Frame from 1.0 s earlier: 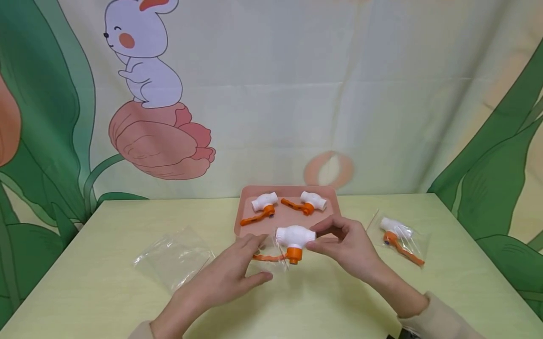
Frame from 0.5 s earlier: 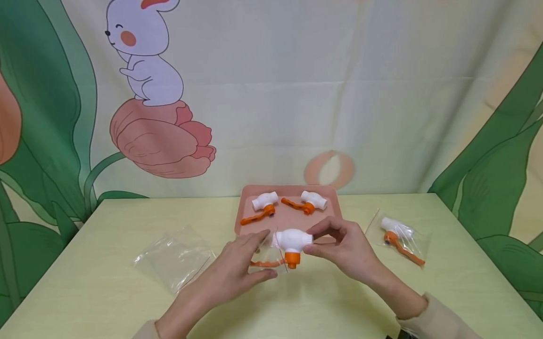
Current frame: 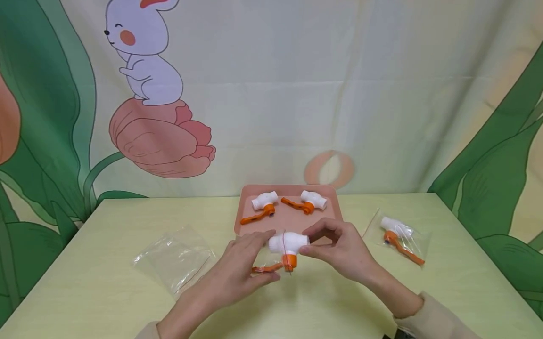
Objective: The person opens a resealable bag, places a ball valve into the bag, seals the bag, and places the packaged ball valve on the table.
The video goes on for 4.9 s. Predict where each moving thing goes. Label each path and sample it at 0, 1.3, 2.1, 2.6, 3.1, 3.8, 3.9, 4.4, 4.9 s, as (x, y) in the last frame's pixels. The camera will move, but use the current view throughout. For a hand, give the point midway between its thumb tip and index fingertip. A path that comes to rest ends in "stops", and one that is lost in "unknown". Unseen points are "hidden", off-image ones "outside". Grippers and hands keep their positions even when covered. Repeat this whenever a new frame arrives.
white ball valve with orange handle: (288, 249) (284, 261) (284, 265) (283, 264) (287, 264) (291, 271) stops
clear resealable bag: (271, 258) (282, 265) (285, 268) (285, 265) (288, 267) (293, 274) stops
left hand: (272, 245) (280, 256) (285, 255) (283, 250) (286, 252) (280, 243) (279, 244) (280, 247) (275, 242)
right hand: (293, 235) (286, 241) (287, 245) (286, 239) stops

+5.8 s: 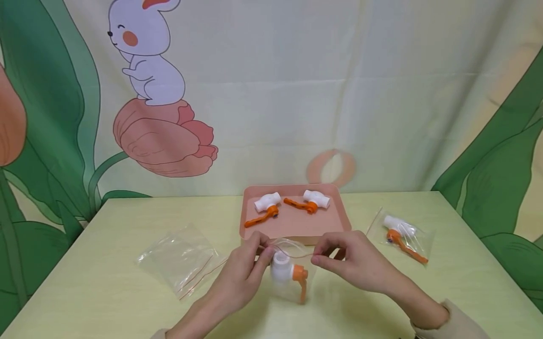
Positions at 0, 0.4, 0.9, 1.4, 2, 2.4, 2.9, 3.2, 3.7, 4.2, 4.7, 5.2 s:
white ball valve with orange handle: (287, 270) (295, 273) (304, 273) (299, 273) (298, 274) (299, 273) (298, 276) (296, 276) stops
clear resealable bag: (292, 272) (299, 273) (307, 273) (304, 274) (302, 275) (303, 274) (302, 278) (300, 278) stops
left hand: (268, 241) (273, 245) (280, 250) (275, 249) (276, 250) (277, 249) (280, 251) (279, 251) (280, 252) stops

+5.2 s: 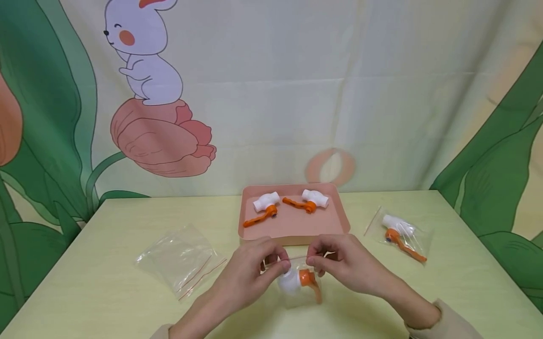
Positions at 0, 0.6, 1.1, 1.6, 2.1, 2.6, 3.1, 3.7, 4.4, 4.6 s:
white ball valve with orange handle: (294, 280) (296, 280) (300, 278) (299, 279) (302, 281) (303, 283) (301, 281) (294, 277) (295, 255) (297, 256)
clear resealable bag: (299, 282) (299, 282) (303, 280) (303, 281) (305, 283) (306, 285) (304, 284) (299, 279) (295, 248) (297, 248)
left hand: (281, 254) (284, 255) (282, 254) (282, 256) (282, 258) (284, 258) (282, 255) (270, 248) (267, 239) (269, 239)

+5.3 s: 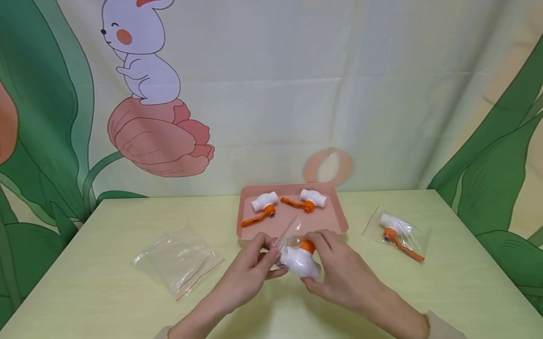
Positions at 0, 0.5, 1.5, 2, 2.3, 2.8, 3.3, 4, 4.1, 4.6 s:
white ball valve with orange handle: (301, 259) (314, 263) (361, 262) (374, 255) (378, 251) (381, 242) (382, 233) (387, 223) stops
clear resealable bag: (300, 251) (311, 256) (356, 256) (369, 250) (373, 245) (377, 237) (379, 228) (383, 219) stops
bagged white and orange ball valve: (399, 234) (399, 234) (399, 234) (399, 234) (399, 234) (402, 223) (404, 217) (407, 208) stops
left hand: (273, 243) (279, 251) (270, 279) (265, 277) (262, 277) (260, 278) (258, 276) (247, 267) (243, 265) (227, 255)
right hand: (294, 250) (305, 253) (351, 255) (362, 249) (366, 248) (364, 239) (366, 232) (368, 219) stops

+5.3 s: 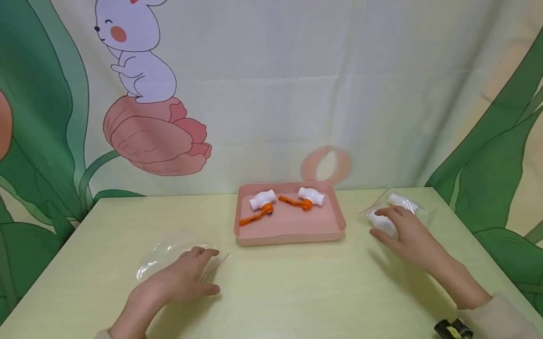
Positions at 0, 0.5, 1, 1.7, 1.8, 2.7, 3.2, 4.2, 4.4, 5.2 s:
clear resealable bag: (181, 258) (197, 265) (199, 265) (204, 264) (205, 264) (231, 265) (250, 269) (271, 276) stops
left hand: (220, 260) (214, 261) (212, 258) (216, 254) (218, 253) (239, 254) (255, 259) (276, 267) (276, 268) (266, 268)
right hand: (355, 217) (347, 224) (344, 229) (338, 235) (337, 235) (323, 249) (301, 263) (284, 264) (285, 264) (288, 256)

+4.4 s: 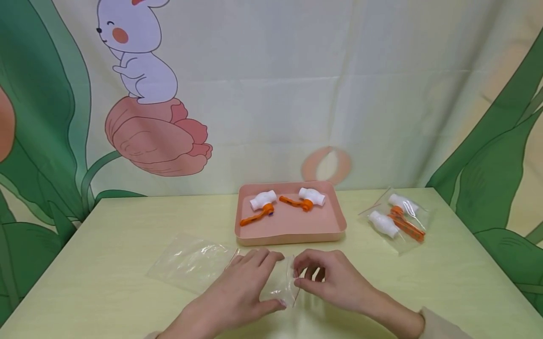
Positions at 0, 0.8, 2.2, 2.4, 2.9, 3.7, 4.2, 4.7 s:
clear resealable bag: (272, 278) (276, 276) (275, 273) (275, 272) (276, 270) stops
left hand: (277, 268) (267, 269) (263, 264) (262, 263) (262, 262) (267, 258) (261, 260) (257, 259)
right hand: (285, 264) (289, 256) (293, 259) (293, 260) (291, 255) (285, 253) stops

